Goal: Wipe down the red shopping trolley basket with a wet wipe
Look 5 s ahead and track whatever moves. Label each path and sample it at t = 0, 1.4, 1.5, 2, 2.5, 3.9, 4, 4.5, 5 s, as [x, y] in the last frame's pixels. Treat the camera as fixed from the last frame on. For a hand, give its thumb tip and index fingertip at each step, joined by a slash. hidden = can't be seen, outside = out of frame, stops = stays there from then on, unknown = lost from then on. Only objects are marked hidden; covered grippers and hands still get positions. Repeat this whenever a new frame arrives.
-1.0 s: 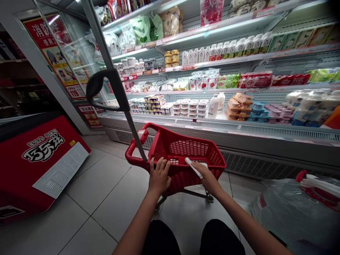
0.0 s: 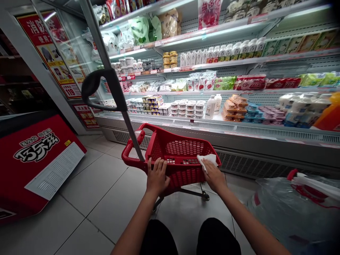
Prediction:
red shopping trolley: [173, 156] [167, 153] [165, 153] [161, 154] [159, 157] [152, 160] stops
white wet wipe: [207, 161] [189, 179] [188, 176] [182, 176] [181, 164] [168, 158] [166, 160] [175, 151] [166, 166]
left hand: [166, 175]/[169, 162] [181, 176]/[176, 163] [179, 177]/[174, 164] [182, 185]/[176, 170] [176, 192]/[172, 176] [159, 192]/[151, 176] [156, 193]/[153, 177] [140, 201]/[144, 186] [148, 200]/[150, 184]
right hand: [203, 168]/[200, 159] [192, 196]/[182, 184] [195, 193]/[184, 182] [187, 194]/[177, 183] [185, 174]/[179, 172] [173, 169]/[164, 161] [172, 171]/[164, 163] [183, 159]/[175, 151] [173, 171]/[166, 167]

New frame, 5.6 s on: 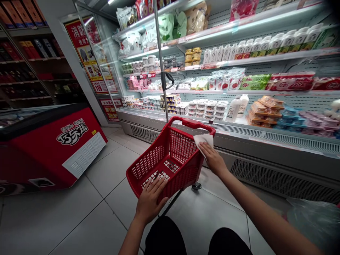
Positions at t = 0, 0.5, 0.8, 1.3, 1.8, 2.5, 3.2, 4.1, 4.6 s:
red shopping trolley: [170, 159] [170, 160] [170, 160] [172, 160] [175, 158] [182, 156] [180, 153] [183, 149] [188, 151]
white wet wipe: [203, 142] [187, 159] [185, 163] [190, 159] [206, 146] [204, 150] [195, 157] [206, 166] [215, 168]
left hand: [166, 197]/[167, 179] [168, 198]/[169, 180] [170, 198]/[170, 180] [174, 196]/[169, 176] [177, 192]/[174, 174] [168, 190]/[168, 172] [171, 188]/[171, 169] [182, 181]/[181, 165] [186, 179]/[189, 163]
right hand: [206, 155]/[196, 145] [188, 175]/[180, 164] [186, 177]/[178, 168] [188, 174]/[181, 164] [203, 156]/[198, 147] [203, 160]/[197, 151] [195, 168]/[188, 160] [201, 179]/[198, 168] [214, 182]/[209, 171]

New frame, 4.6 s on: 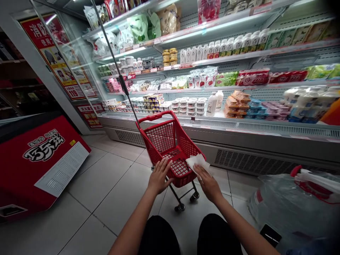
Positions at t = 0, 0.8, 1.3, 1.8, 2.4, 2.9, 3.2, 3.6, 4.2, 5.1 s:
red shopping trolley: [172, 150] [177, 150] [180, 150] [185, 152] [185, 152] stops
white wet wipe: [198, 163] [216, 168] [202, 159] [191, 155] [204, 156] [176, 152] [177, 152] [166, 149] [206, 155] [185, 153]
left hand: [172, 178]/[173, 162] [179, 171]/[178, 153] [180, 172]/[181, 155] [174, 169]/[177, 152] [164, 166]/[171, 151] [159, 163]/[164, 145] [154, 163]/[158, 146] [158, 163]/[161, 148] [161, 167]/[165, 151] [163, 166]/[164, 150]
right hand: [198, 176]/[193, 166] [213, 179]/[210, 167] [198, 173]/[194, 161] [184, 165]/[182, 155] [200, 165]/[197, 155] [171, 162]/[167, 152] [174, 163]/[169, 154] [164, 160]/[159, 151] [200, 163]/[198, 154] [181, 163]/[177, 154]

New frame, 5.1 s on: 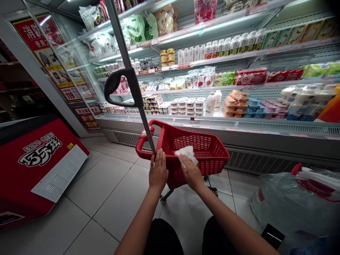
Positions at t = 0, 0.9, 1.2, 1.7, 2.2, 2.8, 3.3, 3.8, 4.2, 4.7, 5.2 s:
red shopping trolley: [184, 152] [182, 153] [179, 153] [179, 153] [175, 152] [171, 153] [170, 153] [170, 153] [171, 155] [171, 155] [168, 155]
white wet wipe: [186, 154] [181, 155] [207, 157] [186, 156] [209, 156] [213, 158] [196, 156] [199, 163] [187, 161] [195, 161] [217, 162]
left hand: [165, 168]/[165, 152] [171, 167]/[171, 153] [168, 170]/[175, 154] [167, 170]/[174, 155] [169, 169]/[170, 155] [165, 170]/[166, 157] [173, 174]/[176, 158] [176, 175]/[177, 158] [176, 177]/[178, 160] [179, 179]/[179, 161] [171, 176]/[174, 159]
right hand: [183, 165]/[178, 155] [177, 167]/[172, 157] [206, 168]/[200, 158] [183, 168]/[178, 158] [204, 165]/[199, 156] [215, 165]/[210, 158] [205, 159]/[200, 156] [198, 172]/[189, 160] [184, 172]/[179, 162] [190, 169]/[186, 162] [212, 168]/[205, 162]

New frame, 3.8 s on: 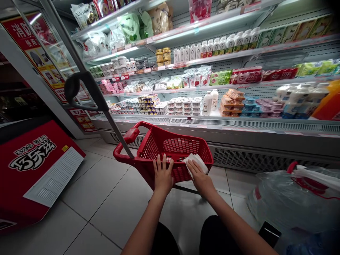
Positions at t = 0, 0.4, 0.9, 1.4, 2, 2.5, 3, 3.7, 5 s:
red shopping trolley: [166, 154] [167, 156] [167, 156] [164, 156] [155, 156] [150, 156] [151, 156] [149, 162] [158, 162]
white wet wipe: [195, 164] [183, 162] [191, 162] [213, 162] [191, 171] [176, 173] [189, 162] [169, 170] [166, 171]
left hand: [172, 176]/[173, 159] [173, 178]/[174, 161] [175, 180]/[175, 162] [167, 177]/[170, 161] [178, 178]/[174, 166] [163, 180]/[163, 167] [164, 182]/[165, 168] [163, 189]/[157, 177] [159, 191]/[158, 178]
right hand: [195, 173]/[185, 161] [180, 173]/[175, 163] [186, 170]/[182, 163] [208, 168]/[201, 163] [193, 184]/[184, 177] [176, 186]/[168, 179] [187, 170]/[182, 169] [174, 180]/[167, 178] [169, 185]/[160, 181]

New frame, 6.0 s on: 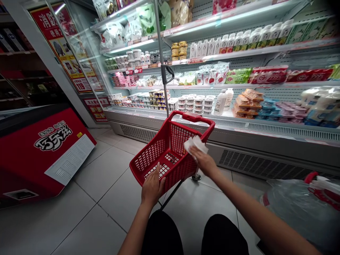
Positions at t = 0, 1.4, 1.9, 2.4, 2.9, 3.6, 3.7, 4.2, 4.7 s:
red shopping trolley: [171, 153] [172, 152] [174, 148] [177, 148] [179, 148] [180, 147] [179, 148] [182, 149] [183, 150]
white wet wipe: [195, 145] [186, 156] [183, 170] [184, 172] [203, 168] [205, 167] [202, 168] [211, 168] [209, 175]
left hand: [164, 177]/[159, 163] [169, 180]/[158, 163] [175, 183]/[171, 165] [168, 176]/[169, 163] [174, 177]/[173, 163] [178, 181]/[180, 165] [181, 183]/[183, 166] [188, 185]/[190, 167] [194, 182]/[198, 166]
right hand: [194, 156]/[187, 148] [186, 167]/[179, 160] [185, 182]/[177, 176] [185, 187]/[177, 177] [205, 183]/[199, 172] [208, 183]/[202, 170] [202, 182]/[196, 170] [208, 182]/[202, 172] [207, 190]/[201, 179]

